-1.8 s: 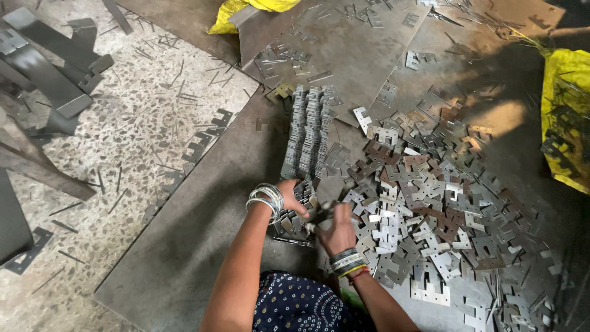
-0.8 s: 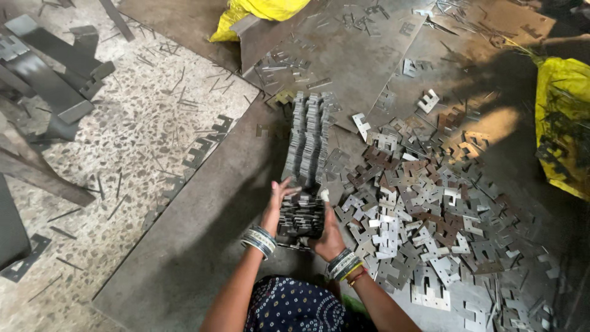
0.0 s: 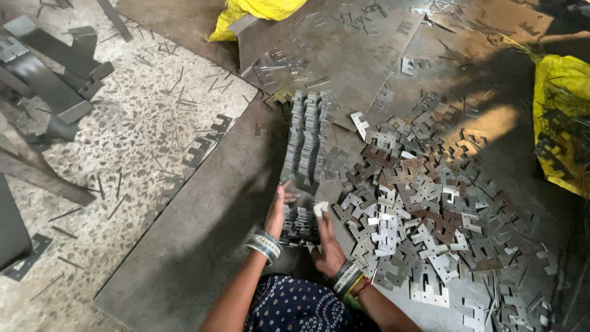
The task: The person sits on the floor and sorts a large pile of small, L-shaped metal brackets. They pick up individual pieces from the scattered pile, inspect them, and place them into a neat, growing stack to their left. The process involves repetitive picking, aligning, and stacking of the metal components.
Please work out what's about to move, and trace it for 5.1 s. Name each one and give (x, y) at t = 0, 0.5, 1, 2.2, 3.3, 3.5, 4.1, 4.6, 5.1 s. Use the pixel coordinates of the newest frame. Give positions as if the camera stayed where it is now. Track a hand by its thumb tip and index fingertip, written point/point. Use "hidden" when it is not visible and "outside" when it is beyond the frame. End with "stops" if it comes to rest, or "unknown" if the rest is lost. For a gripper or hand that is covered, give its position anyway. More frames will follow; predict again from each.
left hand: (278, 187)/(291, 181) (275, 187)/(293, 182) (266, 184)/(271, 174) (373, 245)/(357, 223) unknown
right hand: (316, 250)/(322, 210) (314, 242)/(328, 198) (315, 233)/(334, 196) (386, 203)/(400, 179) outside outside outside outside outside/(544, 290)

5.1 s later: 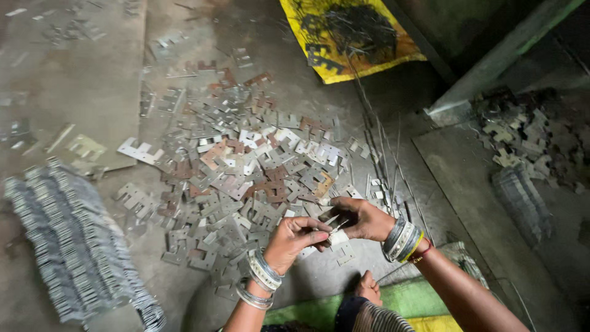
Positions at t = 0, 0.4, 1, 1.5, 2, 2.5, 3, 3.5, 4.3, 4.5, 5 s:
silver E-shaped metal plate: (344, 253) (344, 253) (344, 253) (344, 253) (344, 253) (344, 253) (344, 253) (344, 253) (344, 253) (344, 236) (376, 217)
left hand: (324, 235)/(327, 232) (302, 233)/(305, 220) (272, 250)/(272, 237) (280, 283)/(283, 263) (282, 285)/(276, 279) (273, 268)/(278, 267) (276, 269)/(280, 267) (282, 258)/(285, 255) (275, 251)/(275, 247) (284, 253)/(284, 248) (315, 258)/(317, 253)
right hand: (337, 240)/(328, 205) (315, 229)/(303, 205) (295, 243)/(273, 218) (299, 268)/(279, 225) (294, 276)/(274, 230) (295, 266)/(283, 212) (290, 271)/(286, 237) (304, 253)/(304, 211) (363, 213)/(363, 206) (351, 246)/(361, 237) (380, 219)/(391, 212)

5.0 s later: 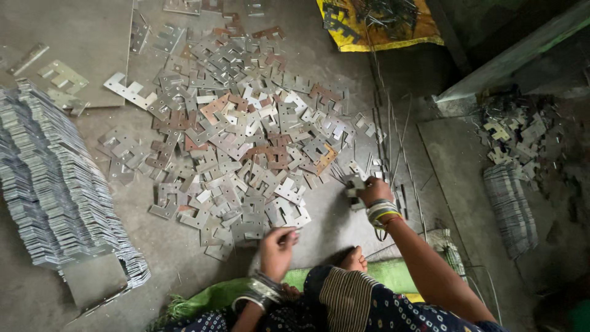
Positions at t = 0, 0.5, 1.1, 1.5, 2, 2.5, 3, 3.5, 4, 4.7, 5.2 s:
small stack of flat E-shaped metal plates: hidden hidden (276, 228) (277, 225) (280, 225) (282, 227) (278, 233) (289, 221) (283, 212) (287, 205) (293, 205)
silver E-shaped metal plate: (355, 191) (328, 196) hidden hidden hidden hidden hidden hidden hidden hidden hidden
orange-stained E-shaped metal plate: (324, 159) (324, 159) (324, 182) hidden hidden hidden hidden hidden hidden hidden hidden
shiny E-shaped metal plate: hidden hidden hidden hidden hidden hidden hidden hidden (327, 119) (339, 133) (342, 139)
left hand: (294, 234)/(295, 230) (302, 202)/(310, 198) (276, 222)/(271, 204) (272, 221)/(278, 211) (253, 212)/(277, 206) (282, 233)/(269, 206) (279, 241)/(283, 224) (292, 230)/(278, 204) (259, 189)/(274, 195) (282, 189)/(291, 189) (278, 184)/(299, 185)
right hand: (356, 192)/(367, 185) (346, 193)/(344, 191) (338, 188)/(332, 179) (330, 190)/(323, 177) (326, 199)/(326, 180) (318, 206)/(313, 197) (368, 137)/(367, 125) (358, 132)/(354, 125) (335, 155)/(333, 146) (348, 155)/(346, 148) (349, 144)/(352, 128)

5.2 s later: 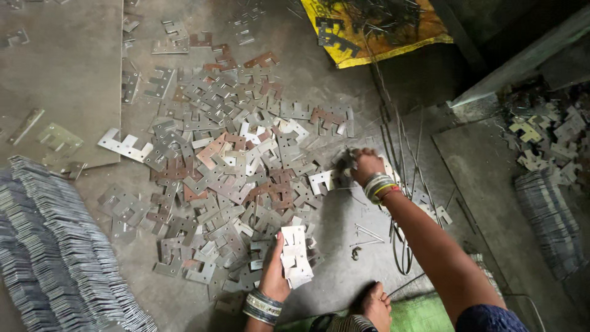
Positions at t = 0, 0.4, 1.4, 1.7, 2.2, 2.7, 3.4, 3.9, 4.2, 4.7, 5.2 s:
small stack of flat E-shaped metal plates: (296, 255) (288, 249) (293, 256) (296, 256) (294, 255) (299, 249) (296, 233) (300, 235) (296, 228) (277, 261) (267, 285)
shiny E-shaped metal plate: (345, 166) (312, 229) hidden hidden hidden hidden hidden hidden hidden hidden hidden
brownish E-shaped metal plate: hidden hidden hidden (329, 179) (335, 201) hidden hidden hidden hidden hidden hidden
gray E-shaped metal plate: hidden hidden (340, 118) (340, 118) (340, 118) (340, 118) (340, 118) (340, 118) (340, 118) (329, 112) hidden
dark gray E-shaped metal plate: hidden hidden hidden hidden hidden hidden hidden (329, 141) (310, 181) hidden hidden
left hand: (277, 235)/(301, 231) (274, 235)/(290, 227) (286, 253)/(292, 241) (277, 237)/(296, 235) (263, 235)/(301, 232) (268, 229)/(301, 227) (269, 212)/(299, 213) (276, 216)/(293, 215) (282, 219)/(296, 213) (255, 243)/(269, 240) (242, 253)/(255, 248)
right hand: (354, 171)/(355, 153) (332, 196)/(331, 186) (334, 185)/(323, 180) (339, 214)/(341, 209) (349, 202)/(342, 186) (339, 186)/(337, 176) (332, 142)/(330, 132) (338, 148)/(347, 132) (335, 180)/(331, 167) (337, 124)/(332, 115) (371, 188)/(362, 184)

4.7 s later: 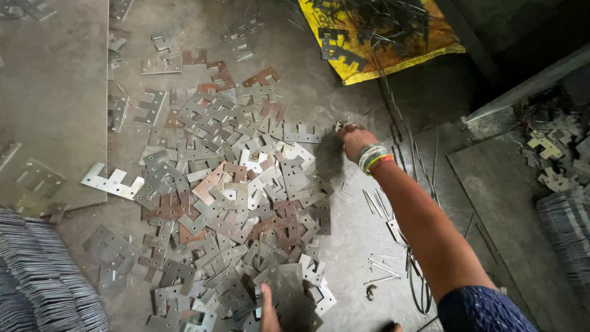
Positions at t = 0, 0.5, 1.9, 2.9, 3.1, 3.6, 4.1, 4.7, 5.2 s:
small stack of flat E-shaped metal plates: (287, 295) (276, 323) outside outside outside outside outside outside outside
left hand: (263, 276)/(278, 270) (249, 288)/(263, 280) outside outside outside outside outside outside outside
right hand: (351, 145)/(344, 134) (390, 220)/(380, 214) (284, 307)/(262, 293) (312, 308)/(310, 291) (316, 313)/(314, 298) (285, 279)/(273, 262) (281, 330)/(276, 322) (319, 263)/(317, 246) outside

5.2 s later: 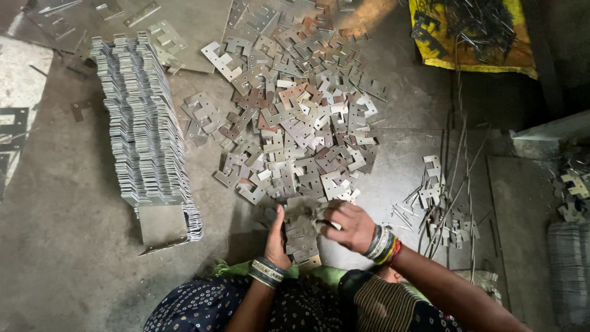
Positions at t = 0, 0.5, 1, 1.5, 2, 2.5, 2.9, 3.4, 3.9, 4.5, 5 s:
small stack of flat E-shaped metal plates: (301, 239) (291, 233) (283, 232) (284, 231) (287, 233) (284, 229) (286, 228) (290, 226) (290, 229) (286, 230) (286, 230)
left hand: (276, 211)/(300, 208) (287, 219)/(296, 219) (264, 215)/(281, 211) (276, 215)/(289, 214) (285, 221)/(294, 221) (272, 217)/(282, 212) (282, 218)/(291, 215) (280, 213)/(296, 212) (281, 216)/(293, 212) (280, 219)/(296, 219) (278, 219)/(288, 215)
right hand: (325, 228)/(322, 226) (307, 179)/(318, 156) (327, 188)/(328, 169) (347, 180)/(350, 175) (334, 181)/(337, 161) (342, 197)/(335, 186) (341, 197)/(343, 180) (352, 190)/(357, 174) (342, 194)/(342, 189) (349, 196)/(359, 181) (325, 200)/(321, 191)

